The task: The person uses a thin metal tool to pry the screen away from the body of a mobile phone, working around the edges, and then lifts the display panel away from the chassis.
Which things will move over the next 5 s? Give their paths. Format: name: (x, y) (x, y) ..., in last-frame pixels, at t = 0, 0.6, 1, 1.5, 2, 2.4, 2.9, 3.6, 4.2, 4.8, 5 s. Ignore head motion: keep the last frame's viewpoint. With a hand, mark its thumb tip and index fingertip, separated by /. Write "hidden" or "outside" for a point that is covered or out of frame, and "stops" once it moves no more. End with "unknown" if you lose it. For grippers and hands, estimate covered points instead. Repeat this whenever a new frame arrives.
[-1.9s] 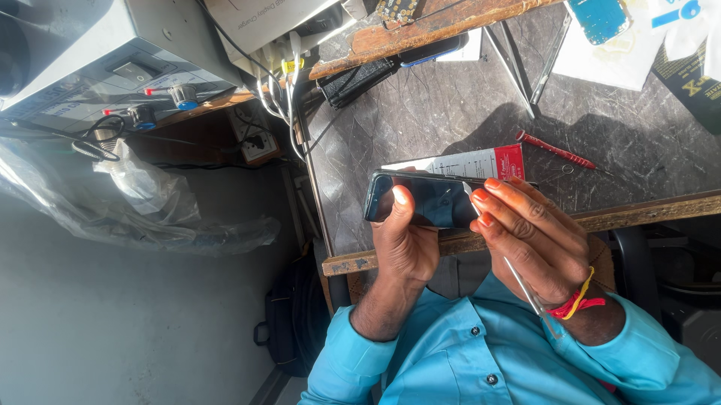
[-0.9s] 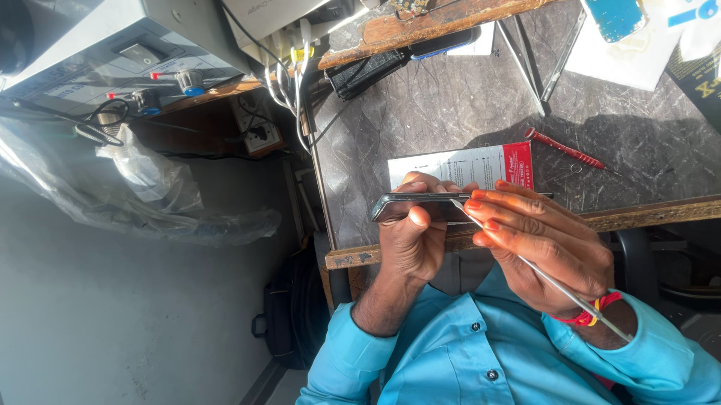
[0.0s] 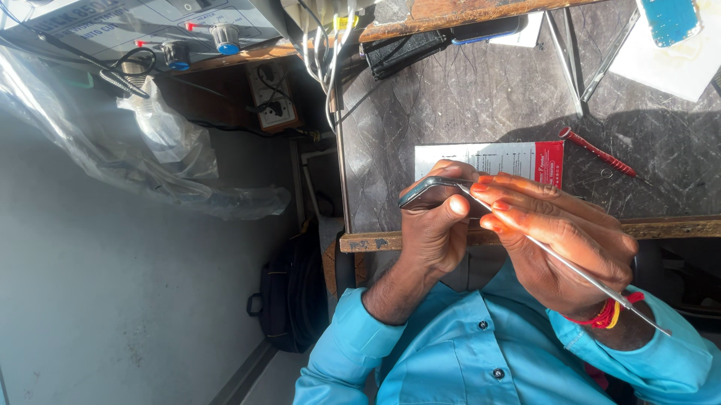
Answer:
mobile phone: (453, 196) (448, 179) (452, 179) (466, 173) (447, 170) (451, 169) (454, 165) (472, 146) (481, 140) (482, 152) (483, 151)
thin metal pry tool: (563, 262) (524, 242) (561, 230) (615, 218) (636, 238) (638, 232) (629, 242) (618, 230) (671, 211) (640, 244) (638, 242)
left hand: (459, 203)/(461, 172) (459, 179)/(456, 148) (462, 181)/(456, 145) (467, 177)/(452, 133) (504, 184)/(475, 132) (504, 179)/(480, 124) (508, 178)/(484, 127) (522, 166)/(498, 114) (525, 164)/(501, 97) (525, 168)/(507, 104) (525, 168)/(506, 111)
right hand: (491, 214)/(503, 202) (481, 176)/(486, 169) (483, 175)/(490, 164) (546, 190)/(578, 175) (541, 194)/(564, 182) (544, 190)/(558, 173) (534, 190)/(552, 172) (548, 147)/(549, 142) (625, 178)/(602, 147) (538, 196)/(548, 174) (546, 199)/(556, 180)

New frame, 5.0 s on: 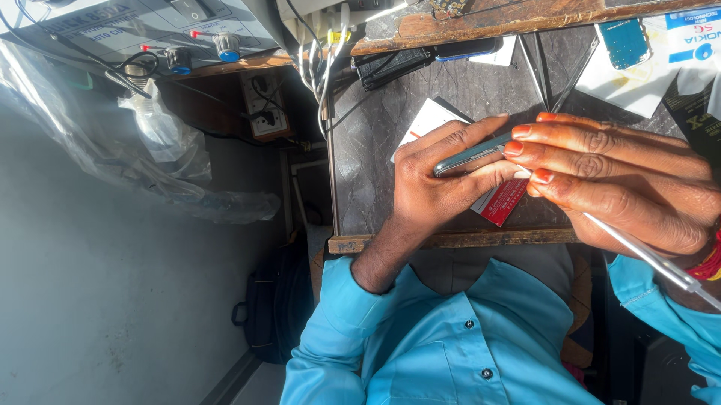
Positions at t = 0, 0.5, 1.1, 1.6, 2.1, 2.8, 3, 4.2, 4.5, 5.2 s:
mobile phone: (478, 158) (469, 150) (471, 146) (485, 159) (494, 162) (498, 166) (502, 162) (482, 171) (481, 166) (487, 163)
thin metal pry tool: (614, 234) (617, 189) (618, 123) (572, 253) (632, 238) (600, 268) (592, 297) (575, 279) (540, 262) (591, 171)
left hand: (514, 173)/(498, 121) (513, 173)/(499, 107) (514, 170)/(495, 103) (514, 174)/(485, 150) (522, 184)/(501, 147) (521, 182)/(495, 133) (517, 183)/(496, 135) (517, 191)/(500, 135) (520, 191)/(501, 131) (534, 200)/(496, 122)
right hand: (534, 199)/(543, 179) (524, 172)/(524, 151) (531, 132)/(536, 116) (520, 200)/(533, 192) (542, 185)/(555, 156) (531, 219)/(551, 213) (520, 240)/(516, 222) (504, 214)/(517, 200) (497, 203)/(506, 197) (512, 157)/(516, 145)

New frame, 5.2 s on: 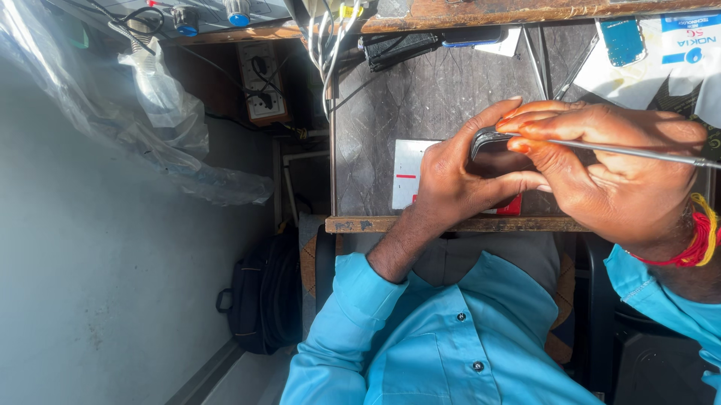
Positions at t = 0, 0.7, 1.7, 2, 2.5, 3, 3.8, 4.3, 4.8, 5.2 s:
mobile phone: (496, 146) (530, 166) (489, 160) (486, 159) (488, 159) (487, 159) (474, 162) (477, 161) (476, 159) (474, 153)
thin metal pry tool: (608, 149) (640, 139) (646, 162) (667, 196) (579, 224) (578, 219) (560, 212) (566, 195) (545, 211) (561, 143)
left hand: (540, 186)/(508, 104) (539, 207)/(545, 149) (459, 177)/(464, 154) (462, 173)/(466, 152) (460, 176)/(467, 153) (456, 178)/(464, 155) (458, 175)/(462, 154) (459, 174)/(465, 152) (457, 176)/(464, 144) (455, 174)/(462, 146)
right hand: (528, 134)/(534, 121) (588, 149)/(582, 136) (599, 158)/(601, 162) (637, 189)/(643, 185) (533, 189)/(551, 189) (528, 187)/(546, 185) (501, 179)/(519, 178) (505, 167)/(516, 169) (488, 169)/(502, 166) (489, 150)/(501, 142)

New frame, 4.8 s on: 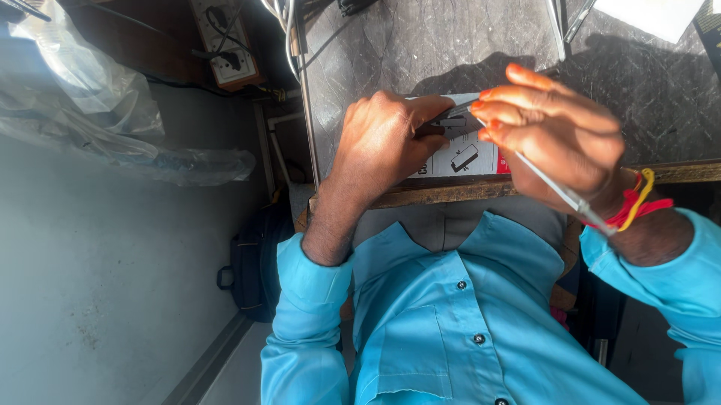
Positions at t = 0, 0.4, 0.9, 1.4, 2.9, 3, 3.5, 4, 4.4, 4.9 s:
mobile phone: (464, 117) (461, 111) (497, 102) (456, 134) (464, 127) (465, 125) (421, 140) (453, 130) (459, 127) (470, 127)
thin metal pry tool: (545, 178) (564, 92) (656, 95) (587, 173) (458, 232) (455, 229) (487, 149) (437, 231) (431, 228) (424, 240)
left hand: (443, 140)/(448, 101) (441, 138)/(446, 103) (447, 140)/(448, 107) (424, 158)/(426, 130) (412, 160)/(411, 135) (412, 160)/(411, 134) (406, 164)/(406, 132) (401, 162)/(404, 136) (405, 160)/(406, 136) (402, 162)/(406, 130)
right hand: (476, 132)/(492, 127) (476, 108)/(488, 98) (623, 98)/(647, 94) (483, 152)/(496, 137) (432, 185)/(423, 179) (426, 179)/(419, 175) (407, 150)/(410, 142) (389, 191)/(386, 187) (386, 183)/(376, 182) (383, 179)/(376, 176)

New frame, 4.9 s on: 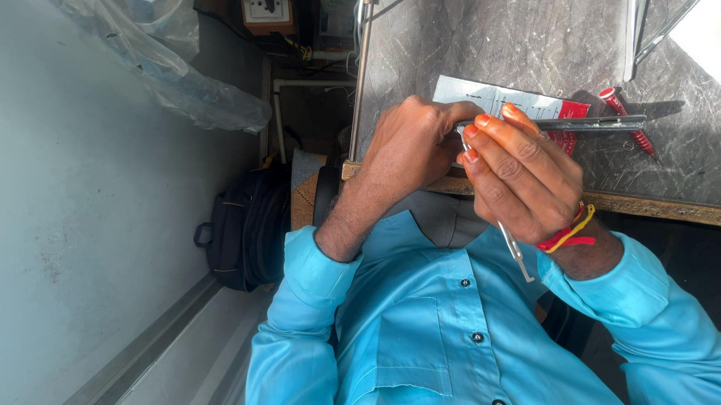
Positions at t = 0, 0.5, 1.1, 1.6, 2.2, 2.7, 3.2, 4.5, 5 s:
mobile phone: (550, 125) (535, 117) (506, 131) (542, 133) (568, 130) (561, 127) (551, 129) (532, 120) (527, 121)
thin metal pry tool: (499, 223) (579, 101) (600, 73) (621, 52) outside (674, 137) (662, 120) (620, 136) (607, 134)
left hand: (463, 145)/(481, 113) (480, 152)/(485, 98) (467, 146)/(495, 120) (470, 152)/(503, 135) (473, 155)/(502, 133) (468, 152)/(499, 131) (463, 150)/(495, 131) (469, 169)/(489, 90) (460, 174)/(478, 86)
right hand: (466, 152)/(466, 147) (484, 113)/(494, 107) (522, 111)/(523, 100) (561, 82)/(559, 68) (715, 125)/(719, 128) (602, 165)/(616, 150) (596, 159)/(609, 145) (579, 165)/(602, 143) (572, 164)/(595, 134)

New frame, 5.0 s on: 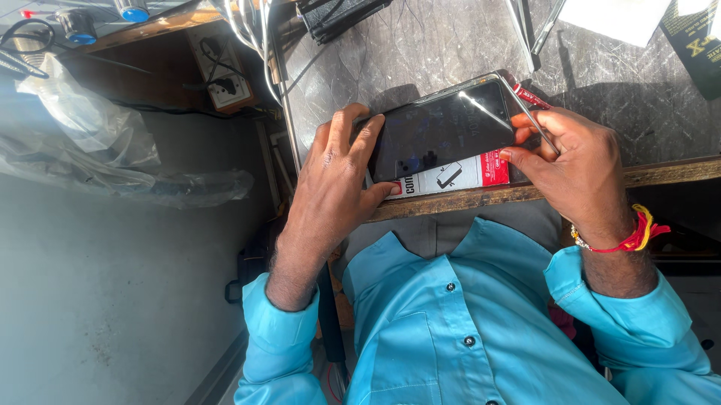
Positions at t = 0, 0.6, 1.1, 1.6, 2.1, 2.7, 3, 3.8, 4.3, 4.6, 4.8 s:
mobile phone: (442, 130) (444, 124) (448, 120) (446, 120) (451, 120) (455, 120) (458, 127) (378, 80) stops
thin metal pry tool: (528, 115) (526, 113) (535, 104) (531, 113) (548, 105) (576, 65) (562, 70) (549, 81) (560, 99) (548, 82) (553, 70)
phone back cover: hidden hidden (450, 147) (450, 147) (450, 147) (450, 147) (450, 147) (451, 128) (465, 124) (473, 109) (476, 109)
left hand: (396, 196)/(378, 120) (400, 181)/(388, 130) (401, 172)/(385, 127) (401, 180)/(388, 128) (390, 153)/(396, 127) (386, 157)/(392, 132) (391, 158)/(399, 137) (333, 143)/(325, 125) stops
right hand: (506, 152)/(517, 119) (512, 144)/(518, 114) (507, 140)/(522, 108) (506, 120)/(508, 101) (507, 117)/(512, 102) (524, 122)/(532, 103) (520, 133)/(528, 104) (525, 122)/(534, 106) (544, 116)/(555, 101) (555, 100)/(552, 92) (563, 92)/(558, 89)

